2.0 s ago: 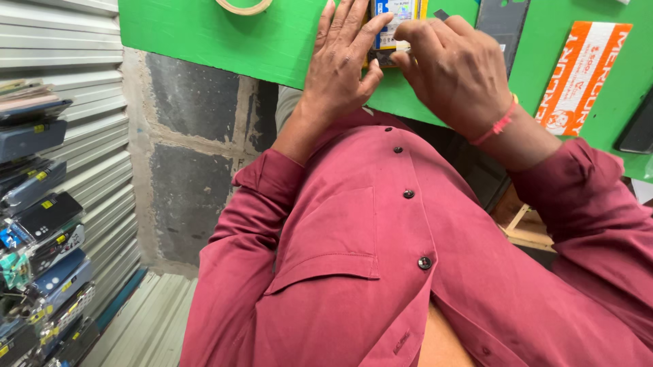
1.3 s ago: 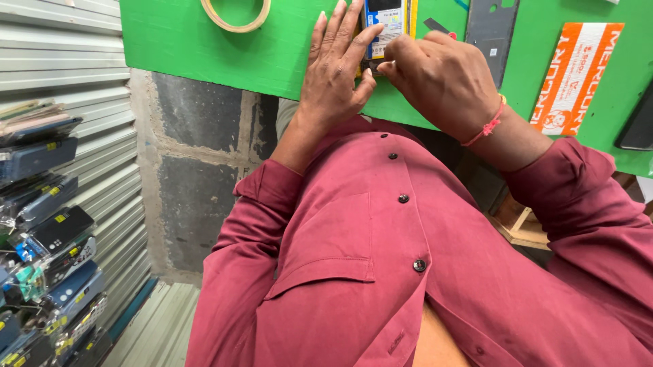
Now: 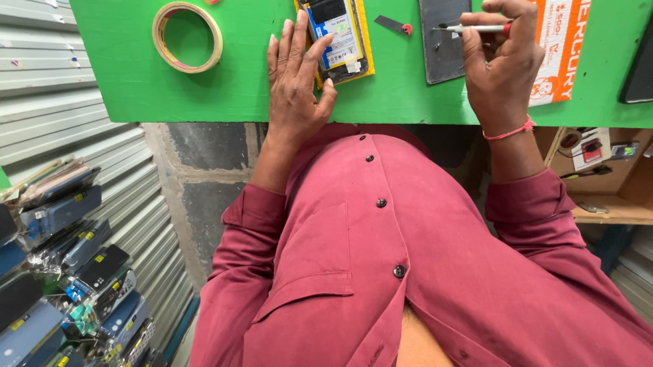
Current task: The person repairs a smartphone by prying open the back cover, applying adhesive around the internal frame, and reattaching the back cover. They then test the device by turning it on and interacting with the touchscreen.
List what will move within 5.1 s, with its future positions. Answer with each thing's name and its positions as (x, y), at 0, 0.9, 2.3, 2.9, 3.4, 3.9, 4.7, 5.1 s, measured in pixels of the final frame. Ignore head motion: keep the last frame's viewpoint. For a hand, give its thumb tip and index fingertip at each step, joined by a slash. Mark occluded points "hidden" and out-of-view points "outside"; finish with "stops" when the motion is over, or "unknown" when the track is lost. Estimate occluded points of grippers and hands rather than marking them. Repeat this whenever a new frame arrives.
silver screwdriver with red cap: (477, 29) (422, 67) (385, 62) (377, 68) (353, 74) (348, 75) (358, 64) (357, 64)
left hand: (326, 83)/(326, 36) (369, 76)/(365, 63) (340, 83)/(353, 65) (339, 79)/(350, 65) (337, 74)/(326, 34) (345, 72)/(322, 30) (347, 74)/(325, 29) (344, 73)/(324, 24)
right hand: (467, 31)/(490, 15) (412, 71)/(442, 54) (374, 66)/(381, 53) (371, 72)/(371, 63) (352, 77)/(347, 62) (352, 76)/(343, 62) (352, 65)/(353, 51) (350, 77)/(341, 64)

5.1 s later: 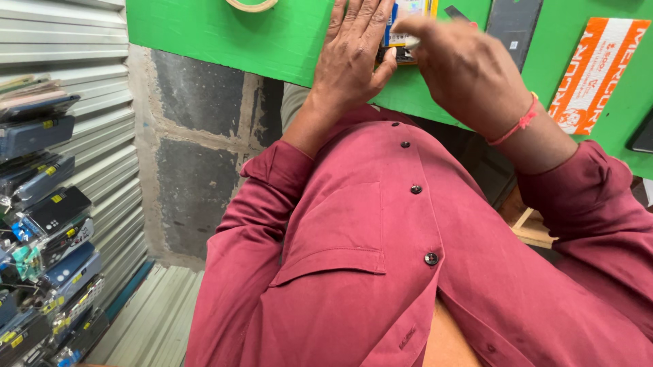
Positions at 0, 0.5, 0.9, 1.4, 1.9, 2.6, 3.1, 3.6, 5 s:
silver screwdriver with red cap: (425, 40) (424, 41) (423, 41) (581, 51) (569, 48) (528, 35) (514, 33) (529, 32) (451, 84)
left hand: (392, 52)/outside (392, 52)/outside (375, 35)/outside (376, 35)/outside (389, 34)/outside (442, 10)/(435, 10) (410, 10)/(396, 13) (439, 17)/(440, 14) (400, 84)/(399, 72)
right hand: (413, 52)/(413, 34) (413, 56)/(409, 26) (419, 49)/(422, 33) (569, 67)/(634, 37) (557, 52)/(601, 38) (519, 30)/(573, 7) (512, 29)/(554, 6) (534, 24)/(578, 6) (437, 82)/(463, 70)

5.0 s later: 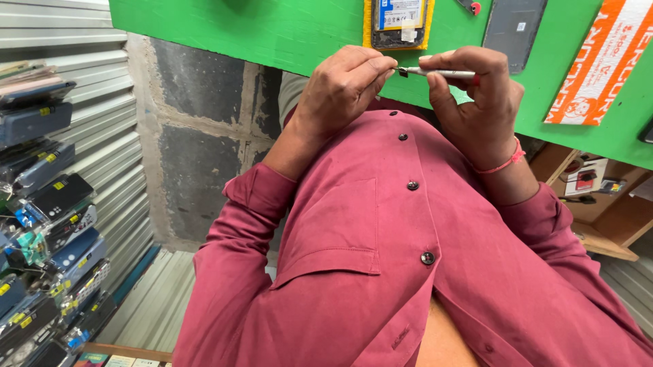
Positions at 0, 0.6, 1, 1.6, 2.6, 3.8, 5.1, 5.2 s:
silver screwdriver with red cap: (443, 73) (426, 28) (414, 23) hidden hidden hidden (516, 7) (508, 8)
left hand: (391, 73)/(391, 60) (359, 40)/(374, 23) (351, 43)/(372, 23) (353, 42)/(369, 24) (385, 51)/outside (383, 54)/outside (386, 55)/outside (388, 55)/outside
right hand: (429, 72)/(456, 59) (409, 30)/(422, 16) (402, 27)/(409, 13) (391, 42)/(389, 32) (367, 25)/(372, 2) (376, 47)/(371, 29) (505, 6)/outside (502, 8)/outside

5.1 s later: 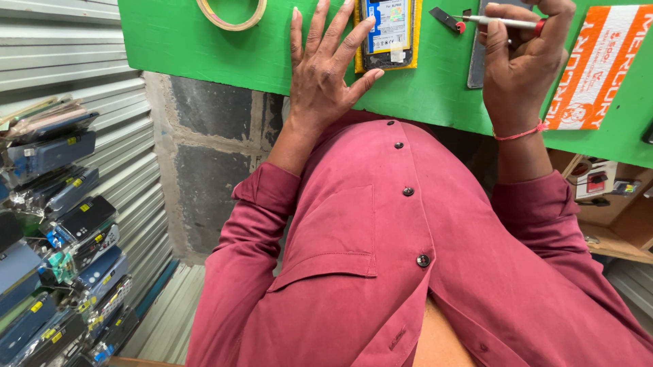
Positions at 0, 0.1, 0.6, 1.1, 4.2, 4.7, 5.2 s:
silver screwdriver with red cap: (502, 21) (495, 24) (496, 38) (486, 53) hidden hidden outside
left hand: (383, 71)/(370, 20) (384, 71)/(370, 18) (424, 45)/(424, 24) (419, 53)/(413, 41) unknown
right hand: (492, 21)/(526, 5) (490, 23)/(524, 7) (489, 39)/(530, 16) (472, 56)/(514, 36) outside outside outside

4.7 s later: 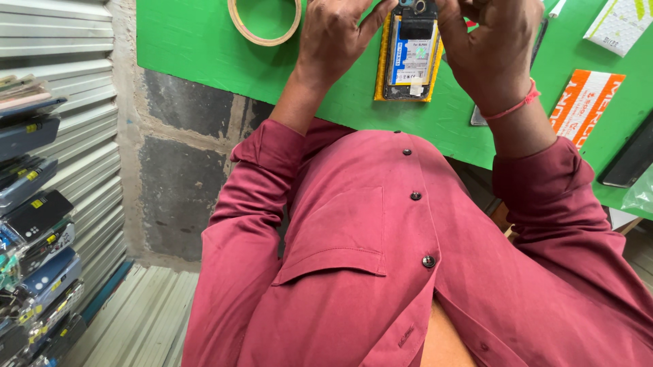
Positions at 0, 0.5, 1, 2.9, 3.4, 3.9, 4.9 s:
left hand: (393, 4)/(380, 0) (396, 10)/outside (397, 13)/(390, 2) (411, 25)/(376, 7) (415, 24)/outside (415, 29)/outside (409, 32)/outside

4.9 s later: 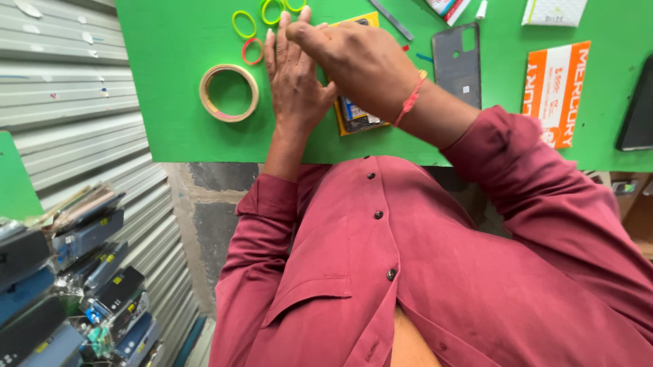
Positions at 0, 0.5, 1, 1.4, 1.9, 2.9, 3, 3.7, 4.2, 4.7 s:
dark grey phone back cover: (457, 67) (457, 67) (457, 67) (474, 81) (532, 74) (408, 23) stops
T-7000 glue tube: (448, 7) hidden hidden hidden hidden hidden (453, 8) (445, 57) (436, 47) (410, 42)
left hand: (349, 69)/(317, 24) (350, 67)/(317, 25) (349, 66)/(316, 24) (348, 63)/(317, 24) (343, 59)/(314, 22) (345, 74)/(316, 32) (347, 77)/(317, 35) (339, 72)/(318, 40) (339, 73)/(318, 39) (358, 86)/(316, 37)
right hand: (317, 56)/(296, 25) (498, 7)/(513, 31) unknown

